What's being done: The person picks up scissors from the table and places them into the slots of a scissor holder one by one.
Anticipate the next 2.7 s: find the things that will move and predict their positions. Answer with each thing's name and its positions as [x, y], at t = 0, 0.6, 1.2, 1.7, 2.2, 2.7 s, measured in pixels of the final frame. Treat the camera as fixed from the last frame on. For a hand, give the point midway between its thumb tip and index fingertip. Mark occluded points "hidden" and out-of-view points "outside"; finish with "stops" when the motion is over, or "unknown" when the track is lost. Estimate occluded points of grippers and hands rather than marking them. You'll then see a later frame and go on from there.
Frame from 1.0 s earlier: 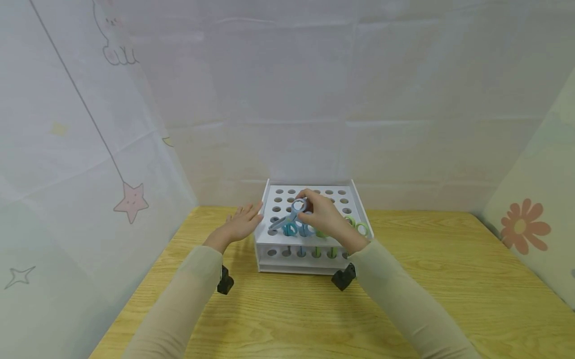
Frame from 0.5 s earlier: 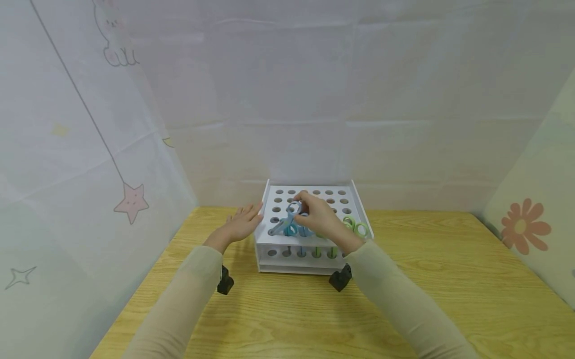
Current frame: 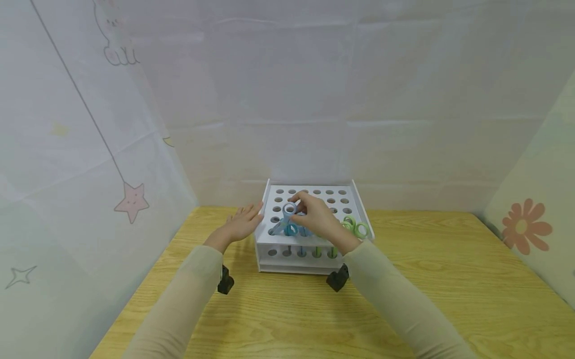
light blue scissors: [284, 221] [281, 221] [277, 223] [274, 224] [274, 228] [273, 230]
right hand: [295, 212] [292, 211] [289, 212] [285, 215] [284, 217] unknown

